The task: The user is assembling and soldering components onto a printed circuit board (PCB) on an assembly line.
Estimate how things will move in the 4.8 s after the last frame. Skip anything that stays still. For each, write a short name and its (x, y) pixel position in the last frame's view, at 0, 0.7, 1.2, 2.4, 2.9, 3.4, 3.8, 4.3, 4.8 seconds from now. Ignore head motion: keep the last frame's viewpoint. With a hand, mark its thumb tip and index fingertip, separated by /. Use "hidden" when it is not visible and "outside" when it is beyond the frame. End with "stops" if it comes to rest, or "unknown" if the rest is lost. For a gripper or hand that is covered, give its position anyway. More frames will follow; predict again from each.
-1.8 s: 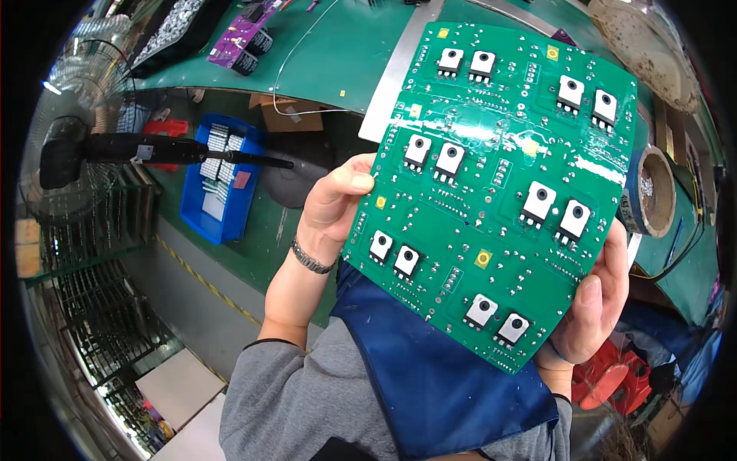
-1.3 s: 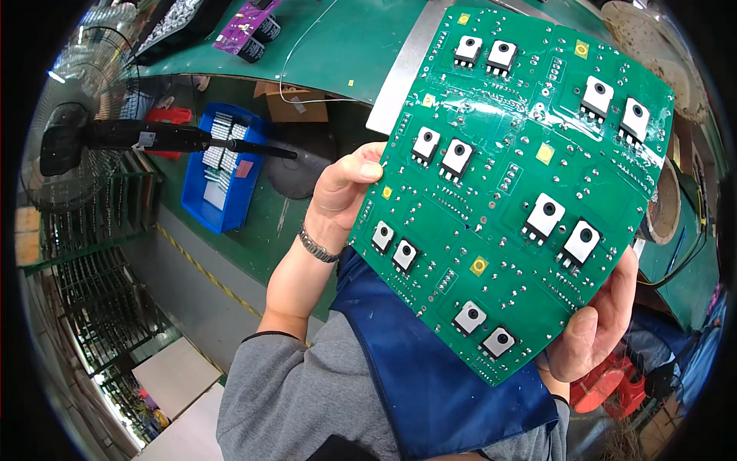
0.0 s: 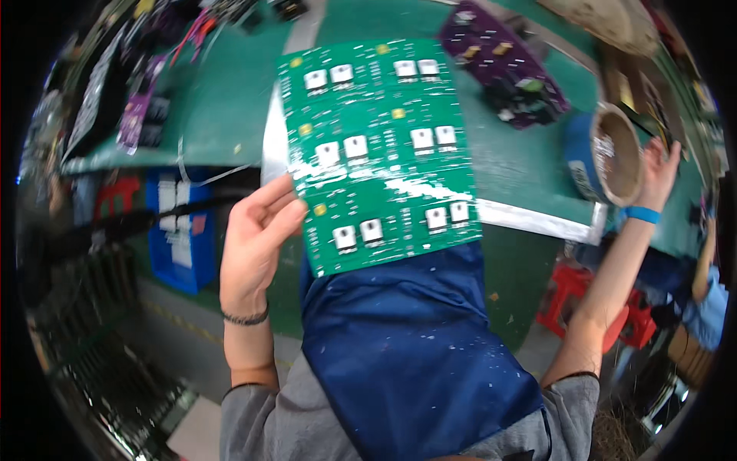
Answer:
green circuit board panel: (380, 150) (367, 154) stops
soldering iron: (645, 124) (686, 228) (455, 245) (406, 231) (405, 232) (406, 233) (608, 224) (628, 232) (556, 206)
solder wire: (182, 144) (173, 130) (176, 149) (216, 148) (214, 149) (204, 157) (181, 151) stops
left hand: (300, 206)/(307, 177) (235, 175)/(227, 167) (216, 212)/(208, 204) (293, 207)/(296, 182) (291, 207)/(294, 184) (275, 214)/(271, 192) (249, 193)/(240, 168) (288, 177)/(286, 137) (270, 176)/(284, 136)
right hand: (673, 144)/(659, 138) (693, 250)/(689, 207) (476, 315)/(492, 268) (450, 271)/(419, 253) (446, 272)/(418, 255) (445, 277)/(415, 255) (612, 265)/(628, 243) (637, 254)/(642, 233) (530, 272)/(559, 210)

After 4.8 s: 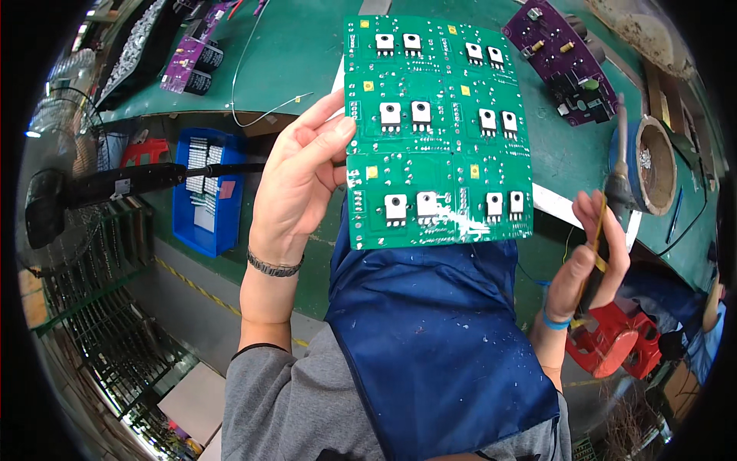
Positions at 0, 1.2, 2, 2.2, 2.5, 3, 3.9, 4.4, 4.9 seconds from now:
green circuit board panel: (438, 127) (447, 149) (455, 140) (460, 135) (456, 136) (449, 137) (432, 135) (429, 133) (424, 123)
soldering iron: (614, 202) (616, 177) (614, 169) (618, 162) (612, 162) (612, 160) (602, 156) (607, 161) (605, 152)
left hand: (348, 119)/(361, 88) (328, 123)/(360, 92) (327, 114)/(361, 88) (329, 114)/(365, 87) (330, 113)/(365, 88) (326, 114)/(362, 90) (324, 115)/(355, 89) (325, 110)/(358, 85) (327, 109)/(359, 86)
right hand: (585, 260)/(613, 208) (531, 309)/(627, 206) (557, 277)/(631, 181) (563, 265)/(633, 179) (561, 270)/(632, 175) (585, 272)/(627, 165) (547, 255)/(618, 162) (541, 269)/(616, 161) (538, 259)/(611, 155)

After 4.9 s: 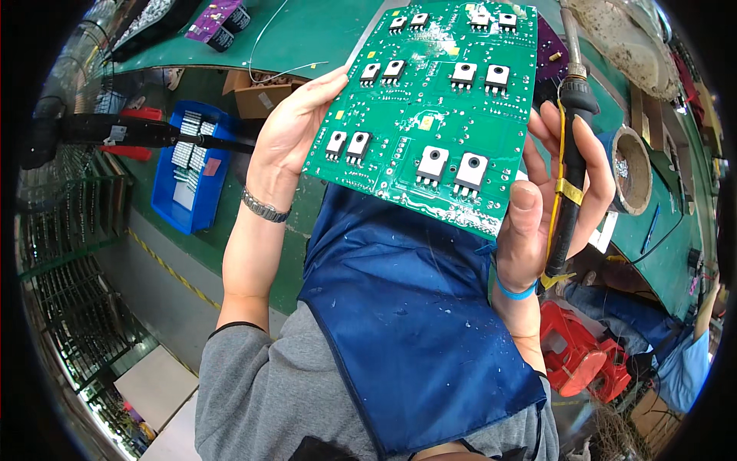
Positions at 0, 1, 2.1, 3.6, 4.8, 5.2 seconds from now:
green circuit board panel: (424, 101) (417, 109) (409, 136) (393, 119) (410, 116) (401, 112)
soldering iron: (577, 109) (548, 119) (538, 116) (536, 126) (536, 119) (533, 126)
left hand: (341, 76)/(371, 65) (294, 92)/(315, 60) (262, 153)/(261, 86) (307, 250)/(251, 128) (332, 233)/(286, 113) (340, 239)/(302, 132)
right hand: (525, 190)/(584, 122) (539, 170)/(552, 127) (534, 172)/(547, 128) (512, 183)/(538, 142) (509, 173)/(542, 134) (506, 180)/(539, 140)

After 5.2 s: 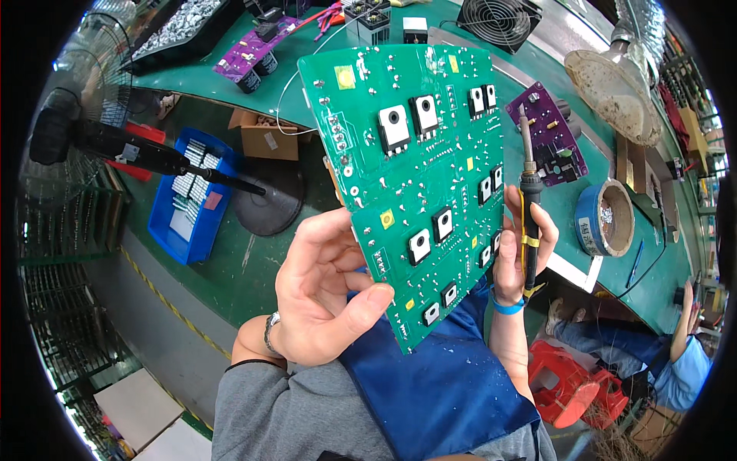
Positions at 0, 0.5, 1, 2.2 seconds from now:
green circuit board panel: (428, 184) (434, 188) (420, 182) (445, 182)
soldering iron: (531, 191) (530, 192) (537, 200) (559, 235)
left hand: (383, 293)/(355, 201) (391, 299)/(365, 214) (361, 281)/(335, 195) (345, 238)/(343, 167)
right hand: (507, 238)/(535, 203) (505, 236)/(535, 205) (507, 246)/(540, 215) (524, 280)/(554, 254)

